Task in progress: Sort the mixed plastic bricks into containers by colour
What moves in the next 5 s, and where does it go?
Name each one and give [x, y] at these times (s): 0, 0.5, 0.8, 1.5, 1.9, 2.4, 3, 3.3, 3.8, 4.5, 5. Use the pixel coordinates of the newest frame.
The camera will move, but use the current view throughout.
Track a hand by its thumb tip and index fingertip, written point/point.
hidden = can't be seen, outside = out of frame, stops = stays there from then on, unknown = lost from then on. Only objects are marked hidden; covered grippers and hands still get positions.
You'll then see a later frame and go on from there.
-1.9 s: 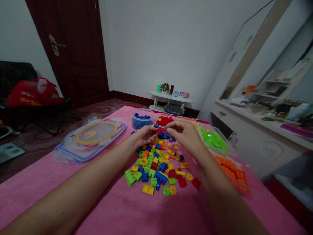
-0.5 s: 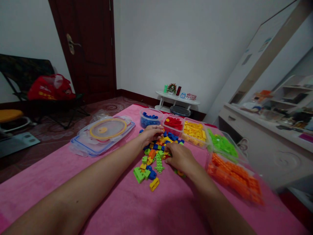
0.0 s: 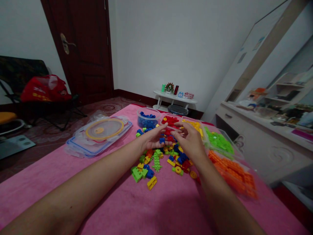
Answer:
handful of red bricks: [168, 133] [176, 118] hidden hidden hidden hidden hidden hidden hidden hidden hidden
long green brick cluster: [157, 161] [157, 161] [157, 161] [157, 161] [157, 161] [157, 161] [168, 152] [158, 147] [156, 152] [173, 132] [206, 123]
left hand: [171, 126]/[172, 132] [181, 112]/[182, 113] [174, 119]/[175, 117] [171, 131]/[167, 135] [167, 141]/[167, 143] [166, 144]/[167, 145] [146, 127]/[147, 126] [141, 138]/[143, 132] [138, 139]/[144, 137] [161, 132]/[164, 134] [162, 140]/[164, 142]
right hand: [176, 132]/[174, 126] [196, 120]/[193, 118] [200, 119]/[197, 118] [186, 128]/[182, 126] [177, 147]/[173, 145] [157, 158]/[157, 154] [174, 152]/[170, 145] [164, 148]/[158, 138] [159, 156]/[153, 144] [173, 133]/[175, 132] [203, 124]/[205, 122]

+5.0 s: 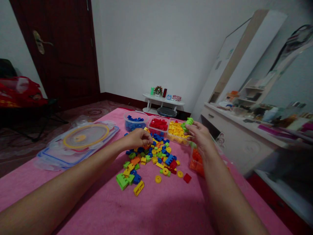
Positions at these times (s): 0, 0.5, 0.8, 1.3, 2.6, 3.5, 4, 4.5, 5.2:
long green brick cluster: [188, 124] [200, 138] hidden hidden hidden hidden hidden hidden hidden
left hand: [148, 143]/[151, 144] [148, 145]/[151, 147] [141, 151]/[145, 151] [143, 161]/[144, 159] [155, 141]/[152, 142] [149, 144]/[153, 144] [136, 143]/[140, 140] [136, 147]/[137, 145] [143, 151]/[141, 151]
right hand: [185, 125]/[187, 122] [201, 129]/[211, 122] [171, 139]/[168, 134] [150, 164]/[148, 155] [154, 145]/[150, 137] [154, 149]/[151, 140] [150, 152]/[147, 145] [155, 147]/[151, 143] [154, 157]/[151, 156]

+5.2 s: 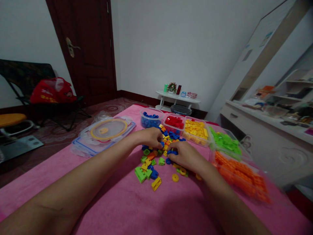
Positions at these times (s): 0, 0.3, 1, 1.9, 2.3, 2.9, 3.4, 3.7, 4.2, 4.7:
handful of blue bricks: hidden [168, 141] [156, 107] hidden hidden hidden hidden hidden hidden hidden
left hand: [161, 148]/[159, 147] [172, 136]/[173, 140] [159, 104]/[159, 106] [168, 134]/[166, 127] [167, 134]/[166, 131] [160, 130]/[159, 130] [166, 130]/[166, 135] [165, 134]/[165, 132] [165, 133]/[164, 131] [164, 134]/[162, 135]
right hand: [172, 154]/[169, 153] [177, 137]/[175, 133] [185, 129]/[182, 127] [182, 133]/[178, 132] [179, 135]/[174, 134] [180, 135]/[175, 134] [180, 135]/[175, 134] [181, 136]/[176, 134] [173, 151]/[172, 139] [187, 157]/[181, 155]

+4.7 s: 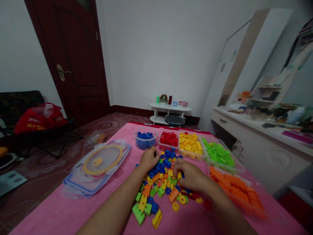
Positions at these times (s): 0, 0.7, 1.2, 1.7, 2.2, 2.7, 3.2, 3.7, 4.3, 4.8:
small yellow bricks: hidden hidden hidden [164, 152] [177, 157] [189, 144] hidden hidden hidden hidden
left hand: [159, 155]/[158, 157] [155, 153]/[157, 155] [153, 160]/[157, 156] [162, 151]/[161, 152] [175, 155]/[173, 155] [163, 149]/[163, 151] [169, 173]/[170, 164] [164, 161]/[162, 163] [152, 150]/[153, 153] [154, 167]/[156, 162]
right hand: [184, 181]/[177, 178] [173, 161]/[171, 160] [174, 162]/[172, 159] [176, 172]/[177, 172] [181, 150]/[177, 152] [185, 138]/[188, 140] [173, 152]/[168, 150] [180, 160]/[172, 159] [179, 168]/[174, 166] [171, 160]/[166, 154]

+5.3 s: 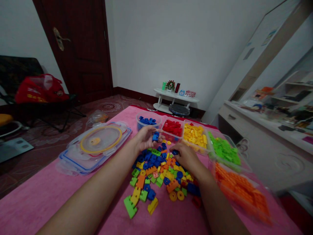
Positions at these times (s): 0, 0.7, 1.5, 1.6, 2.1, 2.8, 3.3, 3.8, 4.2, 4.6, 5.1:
handful of blue bricks: [156, 137] [164, 142] hidden hidden hidden hidden hidden hidden hidden hidden hidden
small yellow pieces: hidden hidden [170, 143] [170, 144] [172, 148] [173, 147] [179, 143] [196, 129] hidden hidden hidden
left hand: [159, 128]/[164, 133] [166, 133]/[169, 136] [170, 141]/[168, 142] [171, 145]/[170, 145] [170, 148]/[173, 146] [167, 146]/[170, 147] [176, 140]/[180, 138] [174, 140]/[176, 142] [172, 142]/[175, 144] [173, 143]/[174, 146] [172, 144]/[173, 148]
right hand: [177, 155]/[171, 151] [183, 136]/[180, 132] [182, 150]/[178, 144] [181, 151]/[176, 145] [175, 151]/[172, 145] [177, 150]/[172, 143] [181, 138]/[177, 140] [195, 124]/[196, 125] [176, 137]/[175, 135] [178, 139]/[175, 138] [178, 140]/[176, 138]

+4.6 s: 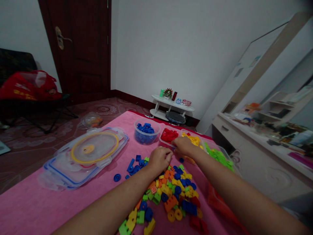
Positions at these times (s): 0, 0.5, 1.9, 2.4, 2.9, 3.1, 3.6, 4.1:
handful of blue bricks: hidden hidden [176, 169] [177, 172] [184, 180] [183, 180] [169, 155] [156, 116]
left hand: [171, 154]/[173, 157] [171, 155]/[172, 159] [172, 157]/[173, 161] [171, 158]/[171, 163] [172, 158]/[172, 162] [172, 158]/[172, 162] [167, 139]/[175, 146] [164, 120]/[163, 121]
right hand: [176, 150]/[174, 148] [176, 151]/[174, 148] [180, 172]/[173, 167] [177, 176]/[173, 171] [187, 184]/[178, 179] [187, 187]/[178, 179] [175, 151]/[174, 140] [191, 146]/[188, 143]

